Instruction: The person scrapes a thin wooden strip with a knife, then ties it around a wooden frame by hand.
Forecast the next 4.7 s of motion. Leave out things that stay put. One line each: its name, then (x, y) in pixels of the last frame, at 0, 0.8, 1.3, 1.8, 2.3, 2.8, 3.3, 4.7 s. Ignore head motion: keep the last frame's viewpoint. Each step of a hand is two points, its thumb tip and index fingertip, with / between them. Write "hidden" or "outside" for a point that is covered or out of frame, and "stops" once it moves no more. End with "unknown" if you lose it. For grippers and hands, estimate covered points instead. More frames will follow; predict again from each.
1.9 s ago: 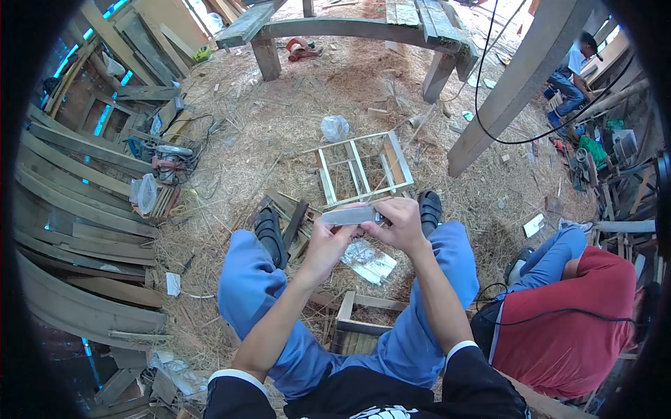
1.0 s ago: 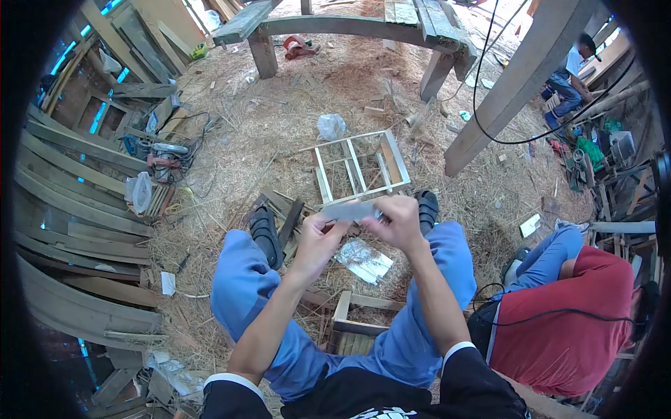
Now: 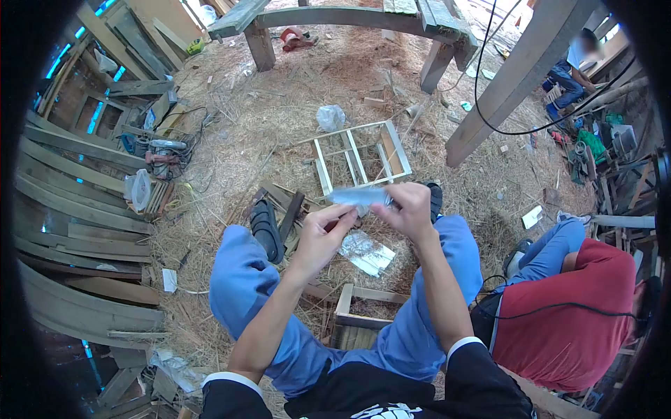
steel knife with dark handle: (373, 196) (363, 196) (345, 205) (353, 229) (360, 197) (392, 170) (371, 204) (350, 183)
thin wooden strip: (393, 154) (379, 150) (346, 173) (385, 179) (376, 162) (380, 161) (380, 158) (374, 127)
left hand: (354, 215)/(360, 208) (343, 206)/(350, 197) (327, 220)/(338, 220) (351, 235)/(367, 213) (355, 202)/(365, 191) (353, 206)/(364, 189) (350, 212)/(360, 191) (345, 185)/(353, 171)
right hand: (370, 206)/(389, 199) (361, 205)/(377, 204) (349, 223)/(375, 222) (363, 248)/(381, 240) (365, 212)/(376, 204) (390, 183)/(405, 183) (371, 214)/(387, 208) (353, 195)/(373, 191)

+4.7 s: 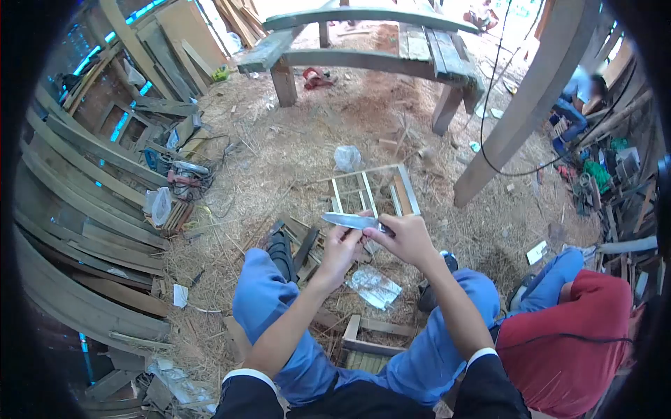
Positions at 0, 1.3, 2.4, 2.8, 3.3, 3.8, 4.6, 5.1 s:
steel knife with dark handle: (365, 223) (400, 215) (386, 243) (383, 242) (390, 237) (388, 240) (398, 238) (401, 231)
thin wooden strip: (387, 176) (399, 200) (401, 212) (400, 208) (403, 209) (405, 210) (414, 206) (409, 204)
left hand: (361, 225)/(368, 213) (376, 237)/(386, 232) (382, 246)/(388, 230) (377, 245)/(385, 236) (384, 244)/(389, 228) (381, 248)/(387, 245) (383, 247)/(392, 236) (383, 243)/(389, 247)
right hand: (367, 234)/(384, 231) (400, 229)/(416, 224) (389, 252)/(404, 241) (388, 250)/(400, 238) (394, 247)/(409, 235) (391, 250)/(407, 242) (401, 249)/(419, 234) (404, 242)/(422, 228)

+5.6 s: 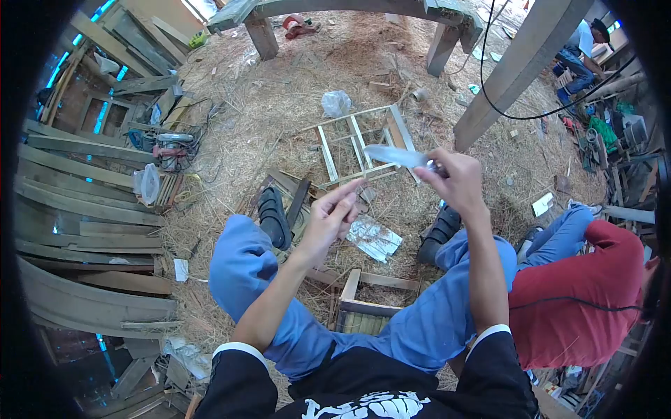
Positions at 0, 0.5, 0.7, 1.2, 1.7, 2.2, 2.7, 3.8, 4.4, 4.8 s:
steel knife with dark handle: (412, 159) (369, 185) (367, 185) (368, 187) (398, 150) (362, 184) (367, 191) (380, 169) (392, 163) (385, 179)
thin wooden strip: (383, 138) (382, 147) (380, 141) (382, 141) (373, 135) (397, 142) (394, 147) (379, 134) (381, 135) (389, 144)
left hand: (354, 196)/(362, 182) (366, 189)/(371, 170) (362, 189)/(366, 171) (362, 193)/(367, 173) (352, 185)/(360, 172) (364, 196)/(373, 192) (365, 197)/(371, 176) (357, 195)/(364, 178) (362, 194)/(370, 178) (363, 197)/(370, 181)
right hand: (414, 172)/(434, 167) (374, 197)/(395, 186) (369, 198)/(392, 187) (371, 198)/(394, 189) (400, 161)/(417, 164) (364, 197)/(384, 186) (370, 205)/(394, 194) (378, 184)/(404, 180) (391, 176)/(411, 176) (388, 189)/(408, 184)

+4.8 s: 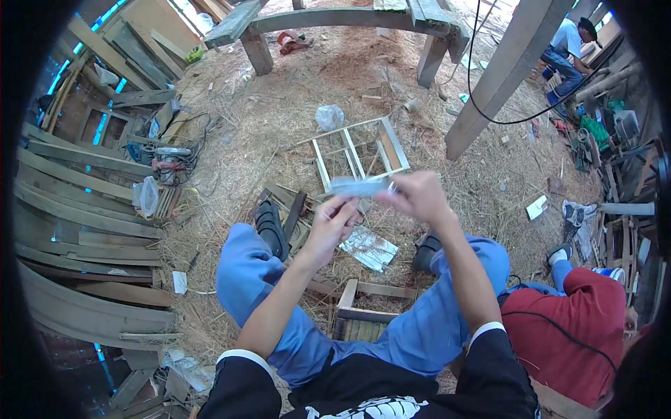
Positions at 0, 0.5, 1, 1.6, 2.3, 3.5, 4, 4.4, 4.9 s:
steel knife with dark handle: (375, 186) (384, 181) (384, 181) (379, 191) (374, 189) (419, 150) (379, 188) (395, 160) (388, 169)
thin wooden strip: (379, 153) (376, 140) (377, 147) (382, 159) (378, 159) (388, 168) (372, 160) (380, 159) (385, 152)
left hand: (355, 203)/(361, 188) (351, 194)/(356, 179) (353, 199)/(360, 183) (361, 208)/(370, 194) (357, 204)/(364, 193) (359, 211)/(374, 199) (348, 207)/(359, 204) (354, 212)/(364, 195) (352, 208)/(362, 207)
right hand: (378, 195)/(397, 190) (387, 189)/(407, 185) (384, 195)/(405, 187) (381, 201)/(398, 194) (377, 200)/(397, 193) (417, 161)/(438, 164) (377, 202)/(404, 194) (388, 185)/(411, 183) (385, 181)/(410, 183)

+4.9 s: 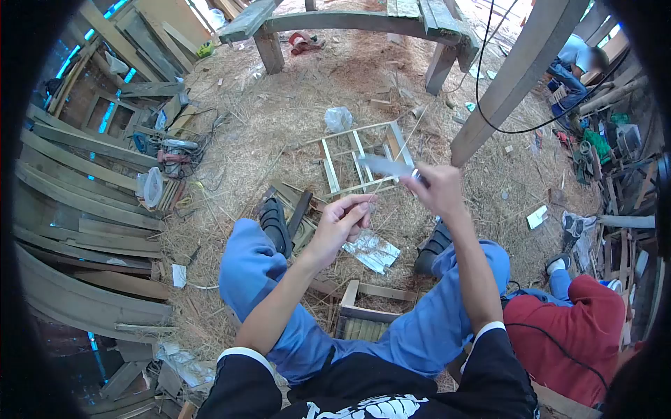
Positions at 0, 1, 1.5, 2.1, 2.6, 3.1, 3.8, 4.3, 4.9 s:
steel knife with dark handle: (401, 170) (395, 173) (408, 162) (376, 212) (381, 204) (403, 174) (390, 187) (382, 197) (382, 198)
thin wooden strip: (399, 153) (395, 154) (394, 157) (394, 174) (405, 162) (400, 158) stops
left hand: (365, 205)/(374, 204) (365, 208)/(372, 192) (369, 206)/(378, 197) (368, 216)/(377, 212) (370, 213)/(374, 219) (374, 212)/(381, 201) (368, 207)/(374, 194) (369, 208)/(376, 203) (370, 209)/(377, 206)
right hand: (398, 181)/(421, 183) (394, 184)/(414, 186) (409, 176)/(428, 180) (380, 225)/(401, 211) (385, 217)/(407, 203) (401, 189)/(426, 188) (393, 200)/(415, 193) (386, 208)/(407, 199) (385, 209)/(407, 201)

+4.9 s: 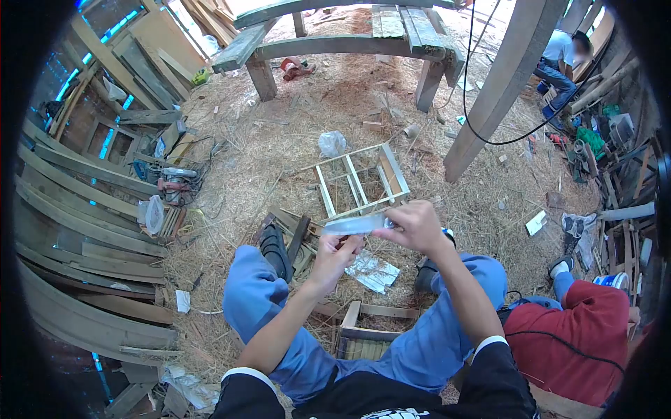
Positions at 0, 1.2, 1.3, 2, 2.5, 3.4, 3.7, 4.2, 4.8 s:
steel knife with dark handle: (371, 223) (368, 229) (364, 234) (370, 226) (398, 194) (367, 229) (373, 220) (375, 220) (370, 216)
left hand: (360, 234)/(367, 231) (358, 236)/(364, 218) (359, 237)/(365, 219) (358, 235)/(365, 214) (364, 237)/(372, 219) (357, 234)/(365, 230) (357, 234)/(363, 219) (354, 232)/(363, 214) (360, 234)/(366, 239)
right hand: (375, 233)/(396, 224) (372, 238)/(391, 224) (370, 243)/(389, 228) (372, 239)/(390, 223) (394, 210)/(416, 204) (371, 236)/(395, 225) (373, 235)/(394, 224) (377, 228)/(397, 218) (373, 227)/(397, 221)

